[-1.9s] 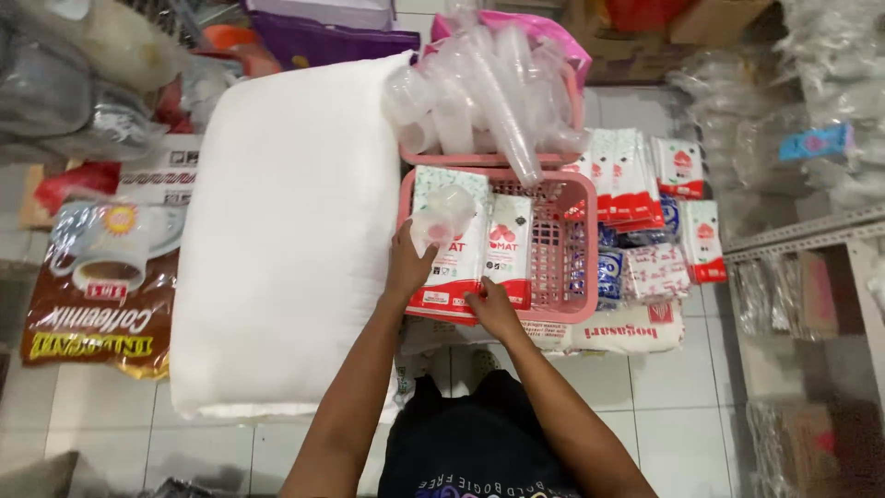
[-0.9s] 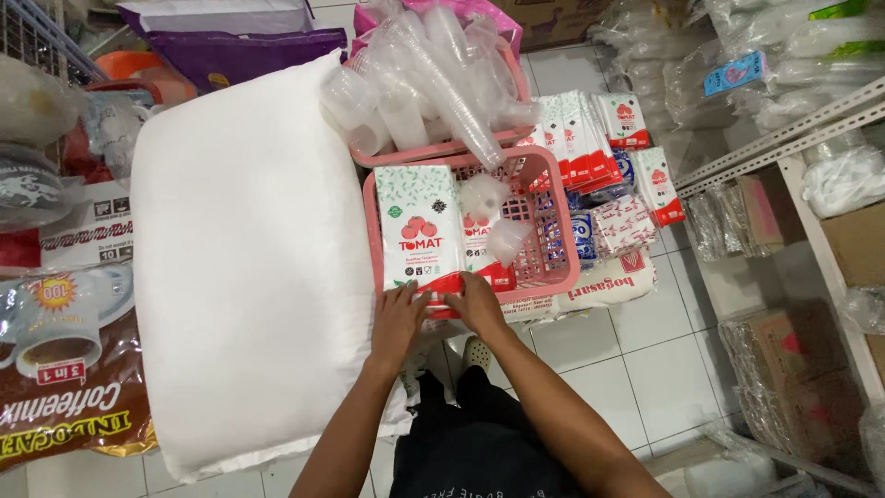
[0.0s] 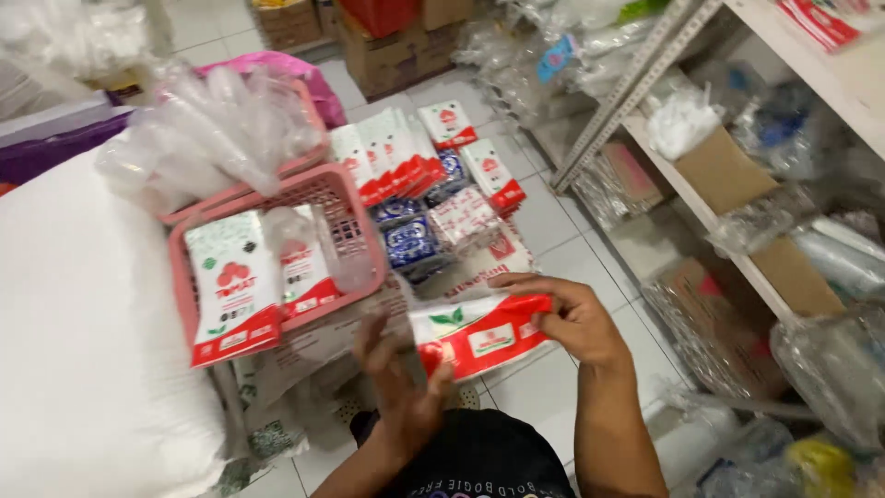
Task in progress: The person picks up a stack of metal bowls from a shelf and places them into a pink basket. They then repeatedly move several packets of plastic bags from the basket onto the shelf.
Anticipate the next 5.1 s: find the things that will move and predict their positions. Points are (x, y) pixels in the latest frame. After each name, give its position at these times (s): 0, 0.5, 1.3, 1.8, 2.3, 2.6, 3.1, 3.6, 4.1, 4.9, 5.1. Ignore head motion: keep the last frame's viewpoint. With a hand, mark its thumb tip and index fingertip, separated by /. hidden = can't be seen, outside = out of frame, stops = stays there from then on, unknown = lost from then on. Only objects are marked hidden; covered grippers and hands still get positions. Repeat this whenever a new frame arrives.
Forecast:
red and white Tomat bag packet: (477, 329) (611, 309) outside outside outside outside stops
red and white Tomat bag packet: (232, 286) (232, 286) (232, 286) (232, 286) (232, 286) (232, 286) (232, 286) (232, 286) (232, 286) (234, 268) (228, 276)
left hand: (452, 356)/(420, 319) (581, 281)/(587, 289) (826, 38)/(841, 5) outside outside (755, 46)/(755, 28) (563, 240)/(548, 233) (479, 383)/(465, 383) (324, 339)/(310, 340) (244, 320)/(216, 320) (223, 320)/(214, 309)
right hand: (531, 323)/(503, 294) (653, 323)/(645, 288) (870, 84)/(884, 66) (874, 16)/(884, 9) outside (819, 27)/(807, 25) (579, 209)/(560, 208) (475, 323)/(461, 329) (320, 294)/(309, 303) (286, 313)/(291, 299) (281, 323)/(288, 306)

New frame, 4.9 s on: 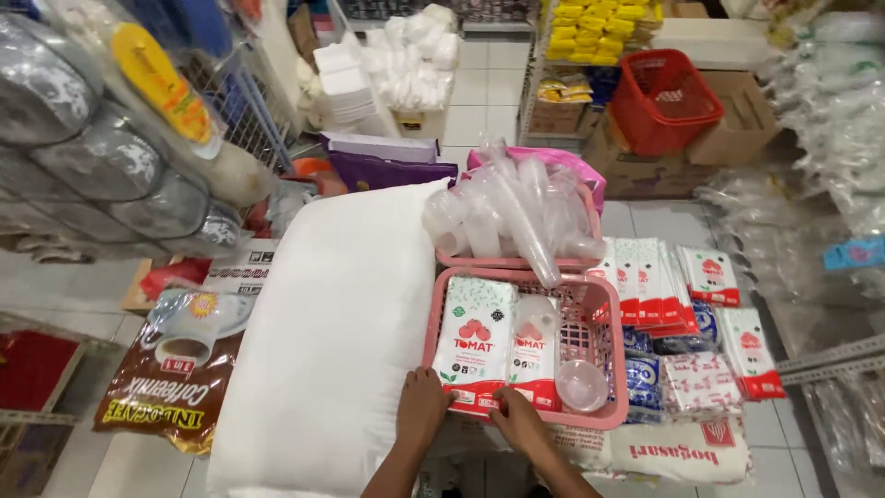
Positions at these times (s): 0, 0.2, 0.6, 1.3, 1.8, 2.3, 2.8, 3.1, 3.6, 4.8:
red and white Tomat bag packet: (473, 344) (469, 352) (467, 418) outside outside outside outside outside outside outside
left hand: (456, 394)/(434, 378) (444, 387)/(437, 367) (477, 458)/(473, 405) outside outside outside outside outside outside (526, 487)/(514, 480)
right hand: (492, 407)/(497, 394) (487, 417)/(496, 402) (511, 431)/(500, 429) outside outside outside outside outside outside (509, 392)/(504, 419)

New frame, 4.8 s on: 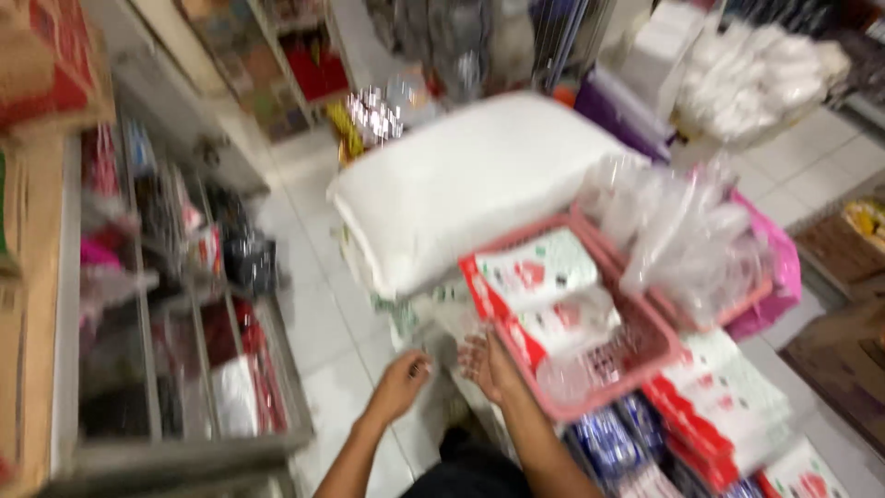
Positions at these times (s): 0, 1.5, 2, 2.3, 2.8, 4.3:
red and white Tomat bag packet: (528, 274) (461, 314) outside outside outside hidden
left hand: (429, 363)/(429, 355) (423, 325)/(447, 325) outside outside outside outside
right hand: (490, 328)/(468, 340) (472, 356)/(467, 346) outside outside outside outside

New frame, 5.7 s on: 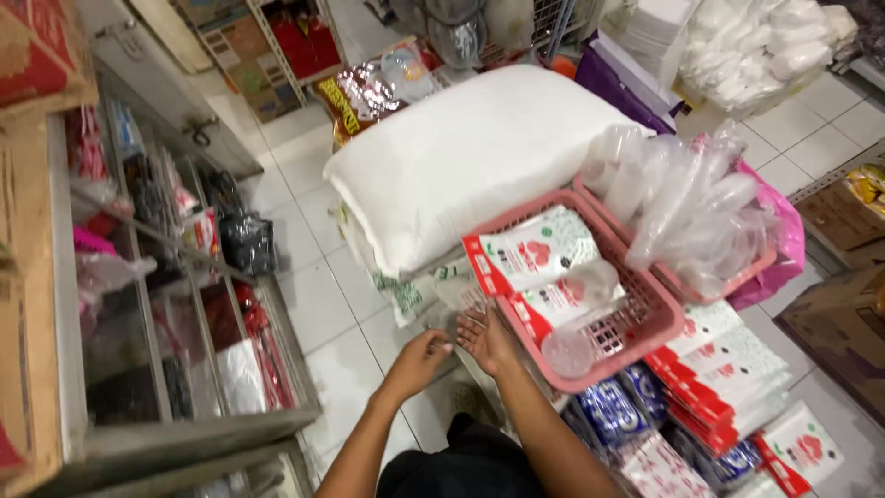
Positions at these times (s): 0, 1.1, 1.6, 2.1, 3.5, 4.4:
red and white Tomat bag packet: (530, 253) (426, 286) outside outside hidden hidden
left hand: (449, 350)/(447, 344) (408, 313)/(443, 309) outside outside outside outside
right hand: (491, 309)/(469, 314) (430, 358)/(415, 358) outside outside unknown

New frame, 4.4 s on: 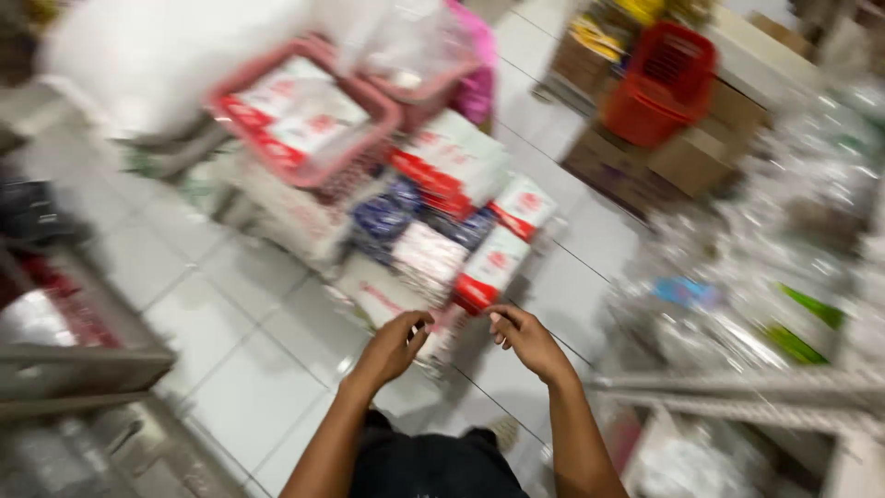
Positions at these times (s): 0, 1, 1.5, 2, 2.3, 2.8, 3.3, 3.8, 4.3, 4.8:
red and white Tomat bag packet: (274, 97) (274, 97) (274, 97) (282, 65) (223, 79) (276, 252) (339, 428) outside outside outside
left hand: (428, 335)/(429, 324) (199, 222)/(204, 221) (262, 125)/(270, 125) (264, 115)/(271, 106) (221, 101)/(244, 125) (254, 261)/(299, 266) (360, 408)/(359, 415) outside outside outside
right hand: (495, 321)/(485, 317) (294, 153)/(289, 155) (294, 136)/(307, 146) (295, 113)/(302, 110) (261, 127)/(257, 121) (277, 314)/(303, 312) (352, 459)/(351, 448) outside outside outside

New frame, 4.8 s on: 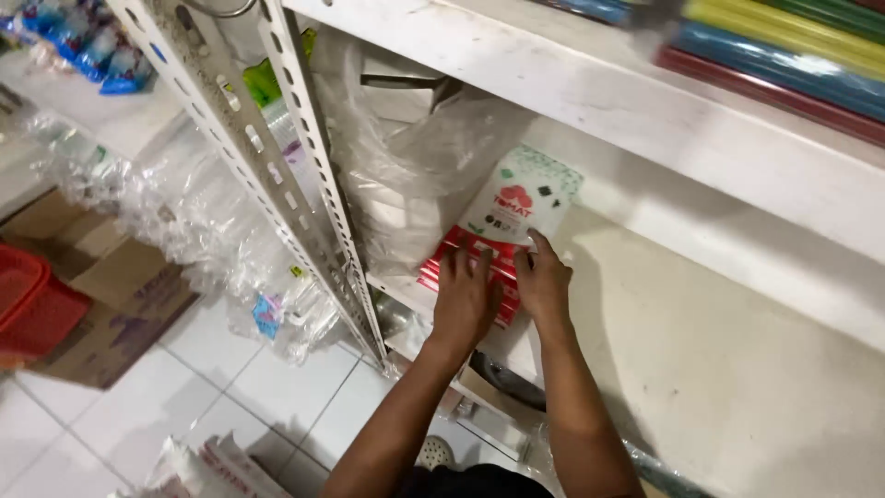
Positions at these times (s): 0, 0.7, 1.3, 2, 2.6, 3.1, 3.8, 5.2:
red and white Tomat bag packet: (512, 214) (491, 174) stops
red and white Tomat bag packet: outside outside outside outside outside outside outside (445, 445)
left hand: (499, 284)/(488, 245) outside/(319, 481) outside outside outside outside outside (412, 442)/(424, 399)
right hand: (521, 247)/(535, 227) (374, 421)/(365, 413) outside outside outside outside outside (467, 480)/(485, 432)

